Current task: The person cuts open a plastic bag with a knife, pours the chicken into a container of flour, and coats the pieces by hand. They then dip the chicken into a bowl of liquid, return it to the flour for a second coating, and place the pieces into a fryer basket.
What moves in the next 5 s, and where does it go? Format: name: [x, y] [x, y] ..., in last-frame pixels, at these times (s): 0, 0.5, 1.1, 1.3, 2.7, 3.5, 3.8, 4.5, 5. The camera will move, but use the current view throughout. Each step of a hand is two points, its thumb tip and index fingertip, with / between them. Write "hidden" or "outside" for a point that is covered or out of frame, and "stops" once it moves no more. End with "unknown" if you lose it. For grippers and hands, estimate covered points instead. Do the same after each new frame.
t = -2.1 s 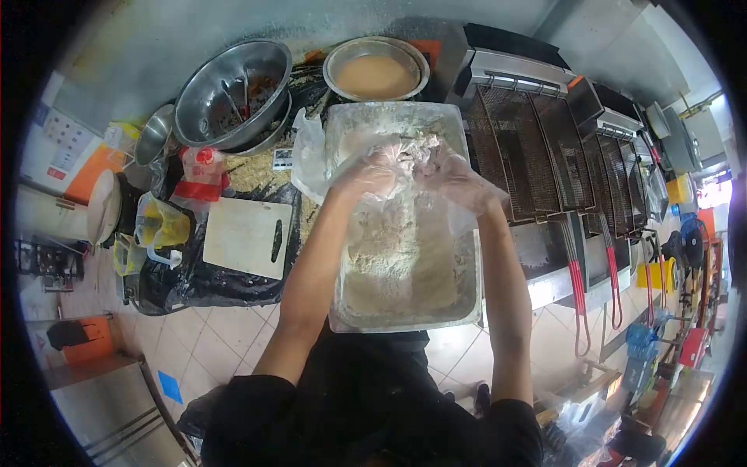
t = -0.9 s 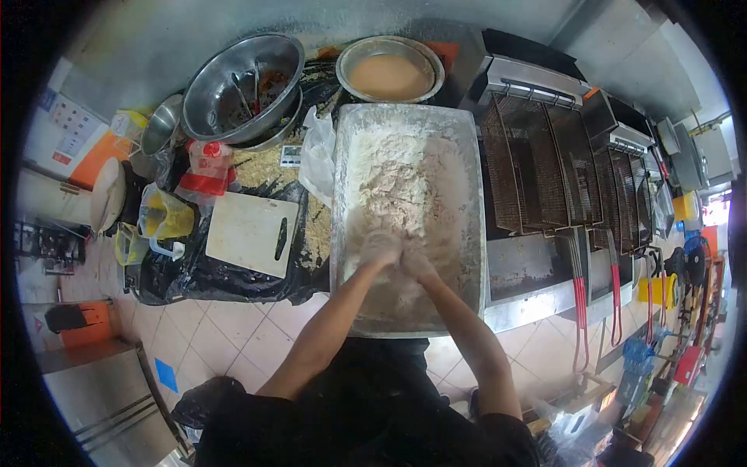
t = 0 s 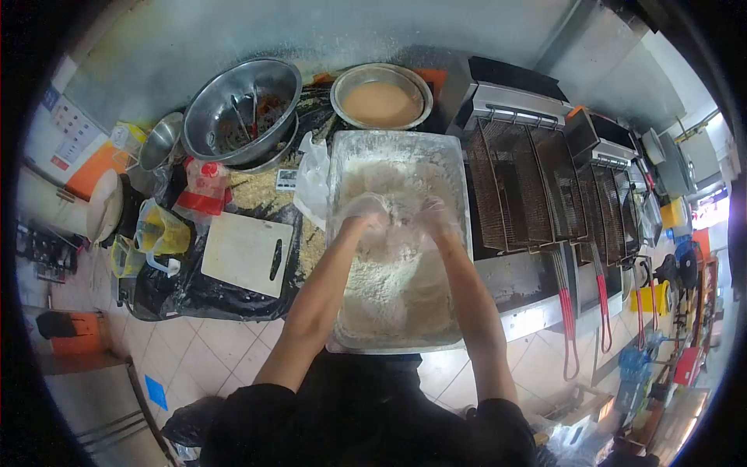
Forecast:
handful of floured chicken pieces: [399, 212] [400, 203] [403, 199] [403, 202] [498, 198] stops
left hand: [380, 219]/[374, 209] [391, 208]/[392, 191] [388, 210]/[383, 200] [388, 208]/[385, 201] [477, 221]/[476, 215] [524, 154]/[513, 112] [402, 225]/[388, 200] [383, 203]/[376, 192] [387, 212]/[382, 205]
right hand: [419, 203]/[420, 200] [411, 194]/[412, 189] [414, 195]/[411, 186] [412, 198]/[413, 191] [526, 180]/[528, 178] [496, 232]/[496, 222] [419, 232]/[424, 233] [407, 210]/[406, 192] [408, 209]/[405, 198]

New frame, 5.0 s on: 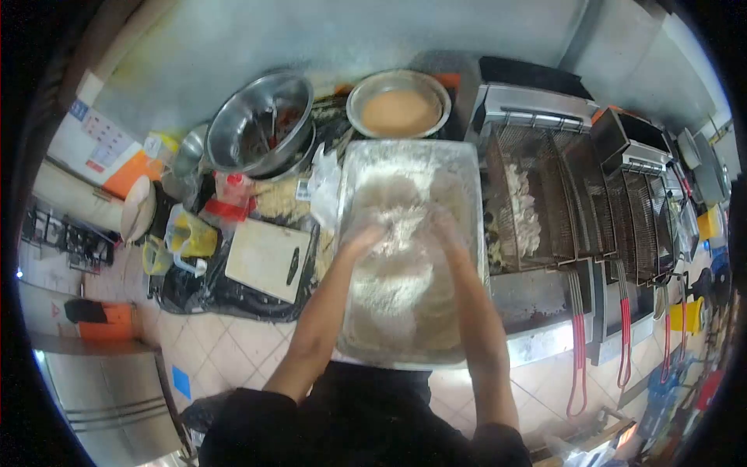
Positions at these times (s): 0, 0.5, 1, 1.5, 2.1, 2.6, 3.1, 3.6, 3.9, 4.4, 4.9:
handful of floured chicken pieces: hidden hidden [399, 203] [406, 213] [418, 211] [546, 167] hidden hidden hidden hidden hidden
small bunch of floured chicken pieces: hidden hidden hidden hidden hidden hidden hidden [399, 225] [398, 203] [424, 206] [428, 207]
left hand: [394, 224]/[392, 217] [390, 211]/[389, 206] [395, 209]/[395, 208] [400, 216]/[397, 210] [401, 209]/[400, 206] [550, 137]/[538, 117] [412, 217]/[386, 213] [397, 224]/[392, 224] [398, 203]/[396, 204] [374, 187]/[368, 194] [386, 209]/[379, 201]
right hand: [422, 220]/[420, 209] [418, 246]/[427, 228] [427, 215]/[426, 205] [410, 213]/[409, 204] [443, 223]/[443, 204] [543, 172]/[543, 147] [418, 209]/[420, 180] [398, 224]/[396, 206] [400, 215]/[399, 197] [426, 200]/[426, 195] [427, 199]/[431, 197]

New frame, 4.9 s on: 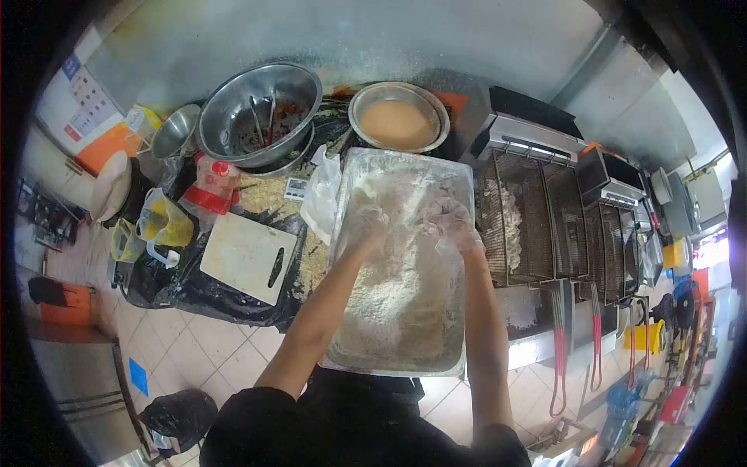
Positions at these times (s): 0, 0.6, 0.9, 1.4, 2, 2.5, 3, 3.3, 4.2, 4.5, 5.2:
small bunch of floured chicken pieces: [425, 221] [474, 225] [554, 228] [504, 199] hidden hidden hidden hidden hidden hidden hidden
floured chicken piece: hidden hidden hidden hidden hidden hidden hidden hidden [390, 198] [399, 224] [488, 221]
left hand: [382, 218]/[374, 209] [447, 204]/[446, 190] [563, 192]/[559, 172] [451, 238]/[435, 223] [386, 256]/[364, 245] [399, 244]/[396, 245] [381, 237]/[377, 242] [388, 242]/[383, 244] [384, 259]/[384, 252] [380, 235]/[380, 222] [409, 254]/[397, 226]
right hand: [429, 213]/[431, 212] [494, 211]/[494, 197] [578, 205]/[576, 191] [507, 211]/[510, 214] [460, 193]/[461, 186] [399, 252]/[400, 237] [404, 194]/[411, 181] [420, 224]/[418, 214] [388, 198]/[389, 190] [399, 218]/[399, 208] [502, 215]/[497, 204]

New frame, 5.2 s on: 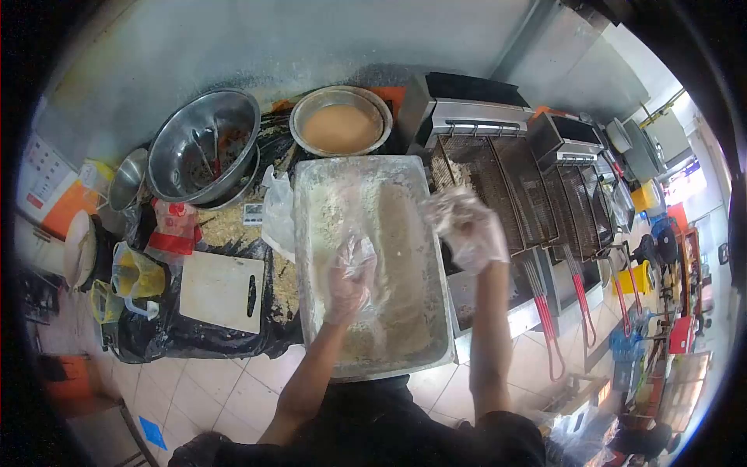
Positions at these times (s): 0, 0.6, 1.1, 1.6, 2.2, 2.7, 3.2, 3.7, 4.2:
left hand: [372, 258]/[355, 233] [365, 261]/[330, 250] [354, 265]/[350, 260] [359, 263]/[363, 263] [347, 249]/[348, 239] [363, 285]/[363, 285] [360, 283]/[358, 282] [351, 272]/[350, 275] [382, 239]/[388, 238]
right hand: [456, 202]/[449, 192] [391, 196]/[388, 175] [373, 281]/[379, 261] [381, 256]/[372, 257] [388, 233]/[389, 229] [386, 231]/[381, 225] [372, 233]/[372, 229] [380, 224]/[373, 215] [431, 219]/[415, 217]

